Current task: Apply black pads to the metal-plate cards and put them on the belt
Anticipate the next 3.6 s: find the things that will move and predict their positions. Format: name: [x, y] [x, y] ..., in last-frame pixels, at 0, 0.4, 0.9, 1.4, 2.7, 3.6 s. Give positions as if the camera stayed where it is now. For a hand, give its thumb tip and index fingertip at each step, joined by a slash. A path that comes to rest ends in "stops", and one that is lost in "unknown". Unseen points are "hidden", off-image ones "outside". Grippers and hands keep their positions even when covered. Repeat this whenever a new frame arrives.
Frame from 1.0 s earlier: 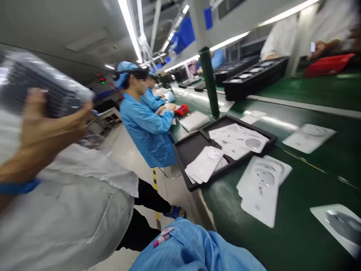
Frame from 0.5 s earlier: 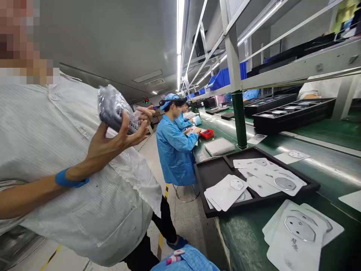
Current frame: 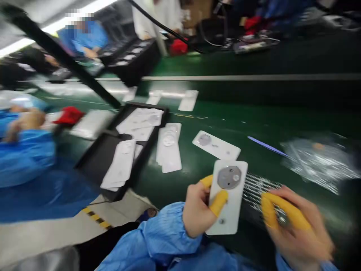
white card with metal plate: [227, 197] [241, 208] [231, 213] [237, 216] [231, 212] [172, 152]
left hand: [236, 195]/[234, 183] [243, 215]/[247, 199] [240, 216]/[239, 216] [245, 212]/[247, 198] [239, 191]/[239, 200] [180, 151]/[177, 146]

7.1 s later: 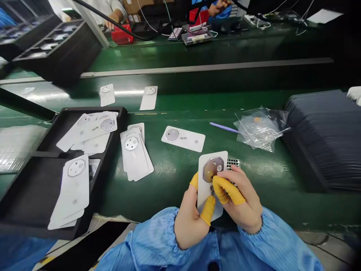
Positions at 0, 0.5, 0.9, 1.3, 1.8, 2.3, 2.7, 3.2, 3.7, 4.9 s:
white card with metal plate: [212, 185] [206, 184] [205, 186] [207, 185] [207, 183] [206, 187] [201, 188] [180, 189] [197, 183] [188, 185]
clear sheet of black pads: [228, 173] [228, 173] [228, 173] [228, 173] [228, 173] [228, 173] [228, 173] [221, 177] [224, 169] [213, 170]
left hand: [217, 199]/[208, 172] [212, 206]/[202, 175] [214, 202]/[200, 168] [213, 202]/[202, 171] [216, 210]/[207, 176] [211, 194]/[203, 166] [206, 180]/[204, 181] [183, 182]/[182, 185] [198, 181]/[201, 174] [188, 184]/[169, 157]
right hand: [219, 189]/[216, 178] [213, 202]/[207, 189] [213, 198]/[208, 184] [214, 196]/[209, 184] [211, 196]/[207, 178] [223, 186]/[222, 170] [214, 186]/[222, 171] [212, 192]/[212, 174] [223, 191]/[218, 181] [219, 180]/[217, 175]

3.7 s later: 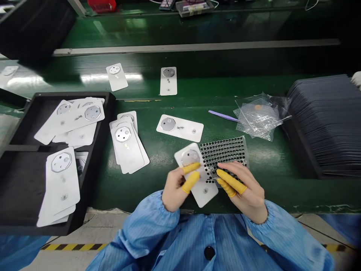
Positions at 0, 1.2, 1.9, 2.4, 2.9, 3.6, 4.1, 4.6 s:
white card with metal plate: [196, 175] [188, 177] [200, 183] [201, 186] [164, 164] [130, 144] stops
white card with metal plate: [169, 81] [169, 81] [169, 81] [169, 81] [169, 81] [169, 81] [169, 81] [212, 69]
clear sheet of black pads: [225, 160] [215, 161] [215, 161] [215, 161] [215, 161] [218, 167] [216, 168] [217, 170]
left hand: [197, 173]/[200, 165] [187, 176]/[166, 148] [203, 187]/[201, 176] [203, 179]/[196, 157] unknown
right hand: [222, 181]/[218, 172] [219, 171]/[218, 166] [204, 190]/[193, 167] [208, 183]/[204, 165] [211, 175]/[206, 162] [217, 176]/[213, 168] [213, 172]/[209, 169] [218, 168]/[216, 164]

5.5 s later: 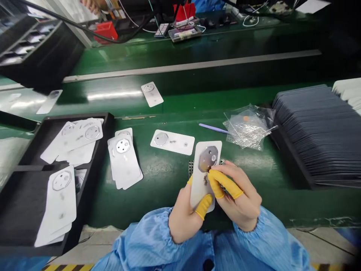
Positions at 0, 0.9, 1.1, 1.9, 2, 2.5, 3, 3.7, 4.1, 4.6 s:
white card with metal plate: [205, 176] [198, 184] [159, 167] [193, 184] [193, 184] [185, 183] [188, 192] [189, 191] stops
clear sheet of black pads: [206, 179] [206, 179] [205, 181] [205, 172] [205, 172] [204, 172] [199, 178] stops
left hand: [213, 196]/[211, 174] [204, 202]/[202, 177] [170, 182]/[166, 160] [200, 190]/[204, 186] [199, 188]/[204, 185] [192, 190]/[192, 183] [190, 207]/[185, 181] [194, 203]/[193, 194] [195, 203]/[187, 174] [197, 210]/[186, 176]
right hand: [214, 180]/[212, 174] [217, 182]/[218, 162] [208, 185]/[206, 171] [210, 196]/[199, 184] [211, 196]/[200, 183] [206, 180]/[203, 177] [196, 188]/[188, 178] [188, 198]/[185, 173] [198, 188]/[191, 172] [195, 194]/[190, 184]

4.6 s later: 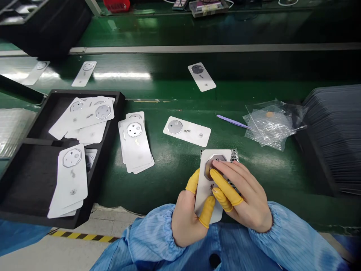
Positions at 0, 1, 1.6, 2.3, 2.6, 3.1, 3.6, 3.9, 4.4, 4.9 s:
white card with metal plate: [212, 186] [214, 198] [138, 147] [134, 143] stops
white card with metal plate: [202, 77] [202, 77] [202, 77] [221, 74] [163, 143] [194, 184] [205, 185] [205, 185] [183, 177] [195, 182]
clear sheet of black pads: [227, 163] [227, 163] [227, 163] [227, 163] [227, 163] [221, 169] [216, 168] [216, 166] [211, 164] [211, 164]
left hand: [216, 204]/[208, 168] [213, 201]/[208, 169] [142, 134]/[139, 137] [137, 147]/[125, 133] [169, 143]/[141, 123] [206, 182]/[205, 177] [216, 181]/[217, 180] [216, 179]/[213, 174] [194, 177]/[186, 159] [204, 198]/[195, 164]
right hand: [217, 189]/[212, 178] [228, 176]/[240, 156] [217, 156]/[214, 136] [220, 76]/[226, 72] [189, 154]/[188, 133] [223, 187]/[218, 178] [218, 183]/[215, 175] [217, 182]/[213, 172] [219, 177]/[215, 172] [211, 193]/[203, 179]

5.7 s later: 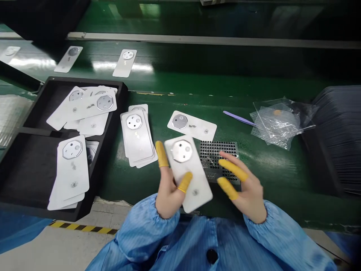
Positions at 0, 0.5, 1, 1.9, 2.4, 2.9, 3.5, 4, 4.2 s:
white card with metal plate: [188, 173] [207, 181] [207, 181] [208, 186] [205, 190] [144, 144] [135, 136] stops
left hand: [191, 172]/[169, 144] [218, 177]/[218, 174] [214, 178]/[216, 179] [222, 200]/[207, 155] [214, 197]/[210, 186] [144, 143]/[128, 128] [220, 176]/[214, 170] [213, 175]/[212, 172] [212, 175]/[211, 172]
right hand: [219, 177]/[217, 162] [220, 180]/[215, 171] [218, 182]/[214, 176] [220, 187]/[211, 176] [210, 197]/[200, 175] [220, 176]/[219, 158] [224, 183]/[222, 172] [218, 180]/[211, 179] [216, 174]/[212, 169]

